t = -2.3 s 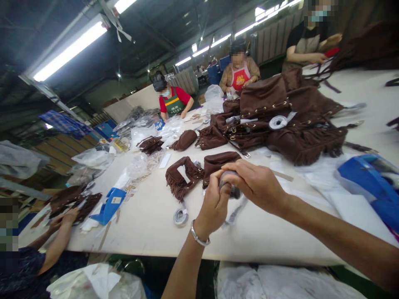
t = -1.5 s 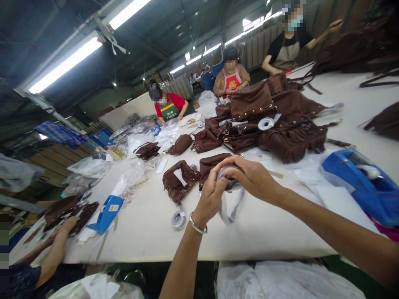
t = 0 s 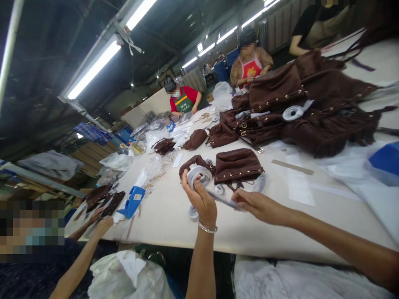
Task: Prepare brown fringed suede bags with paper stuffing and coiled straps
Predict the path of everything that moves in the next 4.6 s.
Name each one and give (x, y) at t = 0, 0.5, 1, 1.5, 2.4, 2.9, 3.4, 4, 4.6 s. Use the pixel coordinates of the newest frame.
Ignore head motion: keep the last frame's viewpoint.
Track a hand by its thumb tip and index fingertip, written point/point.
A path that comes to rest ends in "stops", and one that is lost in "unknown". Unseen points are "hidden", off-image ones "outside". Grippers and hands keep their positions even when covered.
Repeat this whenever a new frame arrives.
coiled strap in white wrapping: (199, 177) (228, 180) (250, 198) (284, 186) (273, 197) (262, 192) (247, 190) (253, 197) (262, 173)
left hand: (196, 181)/(185, 172) (219, 170)/(231, 163) (266, 171)/(264, 193) (274, 192)/(285, 177) (268, 203)/(277, 217) (242, 192)/(262, 196) (226, 200)/(236, 180) (229, 190)/(249, 190) (261, 174)/(262, 170)
right hand: (240, 205)/(233, 204) (248, 171)/(233, 152) (255, 194)/(241, 184) (272, 173)/(287, 178) (284, 205)/(264, 187) (263, 196)/(262, 185) (255, 188)/(240, 181) (253, 191)/(243, 182) (270, 170)/(254, 158)

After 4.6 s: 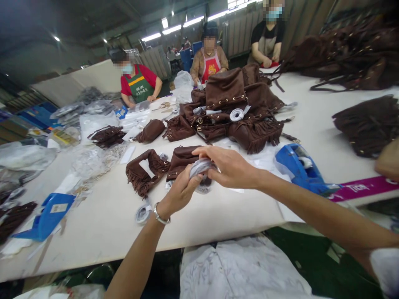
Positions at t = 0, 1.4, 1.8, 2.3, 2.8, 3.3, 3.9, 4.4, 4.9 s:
coiled strap in white wrapping: (202, 173) (229, 191) (253, 206) (253, 226) (227, 238) (200, 217) (194, 218) (191, 214) (195, 215)
left hand: (201, 174)/(203, 169) (234, 189)/(239, 197) (255, 193)/(263, 191) (249, 216)/(252, 213) (226, 229)/(228, 228) (201, 210)/(205, 214) (197, 214)/(201, 210) (189, 228)/(192, 214) (193, 227)/(193, 230)
right hand: (208, 170)/(194, 158) (238, 192)/(225, 180) (261, 199)/(250, 196) (263, 241)/(255, 231) (225, 247)/(222, 244) (191, 228)/(192, 224) (200, 225)/(192, 222) (197, 230)/(189, 222) (201, 225)/(201, 226)

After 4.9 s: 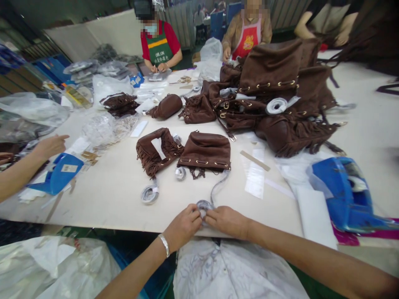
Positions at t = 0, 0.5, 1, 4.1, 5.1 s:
coiled strap in white wrapping: (204, 210) (201, 210) (202, 209) (203, 205) (201, 203)
white and brown paper strip: (279, 188) (279, 188) (279, 188) (270, 184) (241, 190)
left hand: (202, 224)/(201, 226) (199, 224)/(202, 222) (207, 223)/(206, 216) (207, 215)/(208, 212) (204, 207)/(201, 207)
right hand: (210, 223)/(209, 223) (207, 226)/(202, 222) (211, 223)/(205, 218) (278, 185)/(279, 185) (250, 197)/(244, 192)

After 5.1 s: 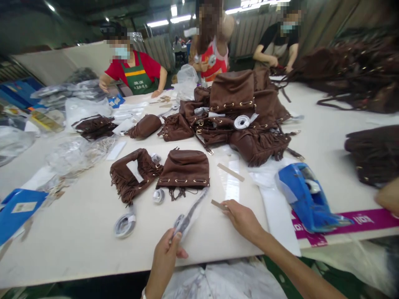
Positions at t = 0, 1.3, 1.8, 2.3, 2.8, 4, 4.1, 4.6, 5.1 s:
coiled strap in white wrapping: (180, 227) (179, 220) (184, 219) (183, 219) (182, 222) (181, 226) stops
white and brown paper strip: (220, 206) (215, 240) (189, 219) (177, 217) (176, 220) (183, 232) stops
left hand: (182, 232)/(182, 231) (179, 229)/(183, 231) (186, 235)/(188, 231) (180, 224)/(170, 213) (180, 226)/(182, 230) (183, 239)/(186, 237) stops
right hand: (229, 212)/(223, 207) (209, 236)/(212, 244) (190, 225)/(192, 235) (182, 222)/(185, 231) (191, 226)/(194, 231) (190, 228)/(186, 232) (190, 228)/(187, 230) (189, 230)/(185, 224) (191, 228)/(183, 227)

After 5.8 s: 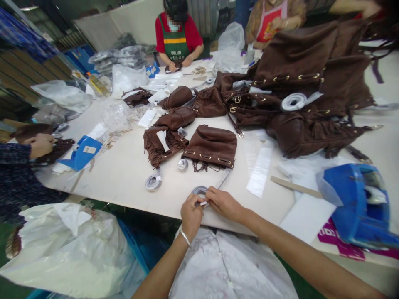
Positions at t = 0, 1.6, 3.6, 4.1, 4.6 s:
coiled strap in white wrapping: (200, 196) (203, 186) hidden hidden (205, 195)
white and brown paper strip: (203, 202) (202, 188) hidden hidden (202, 192)
left hand: (203, 205)/(205, 204) (204, 188)/(203, 187) unknown
right hand: (211, 202)/(208, 204) (204, 182)/(200, 183) outside outside (389, 269)/outside

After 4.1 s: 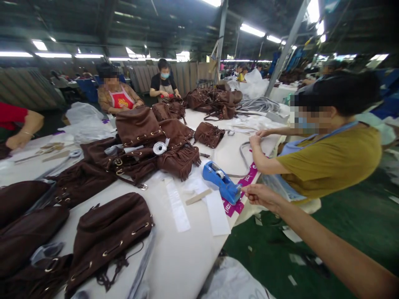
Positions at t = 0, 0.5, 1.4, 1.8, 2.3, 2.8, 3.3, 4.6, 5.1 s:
brown suede bag with gold eyelets: (112, 237) (112, 237) (112, 237) (112, 237) (112, 237) (112, 237) (112, 237) (48, 208) (60, 213)
brown fringed bag with white paper: (31, 281) (31, 281) (31, 281) (31, 281) (31, 281) (31, 281) (31, 281) outside outside
right hand: (243, 190)/(245, 193) (245, 205)/(253, 210) outside outside outside outside (153, 252)/(149, 246) (80, 212)/(70, 209) (68, 233)/(49, 230)

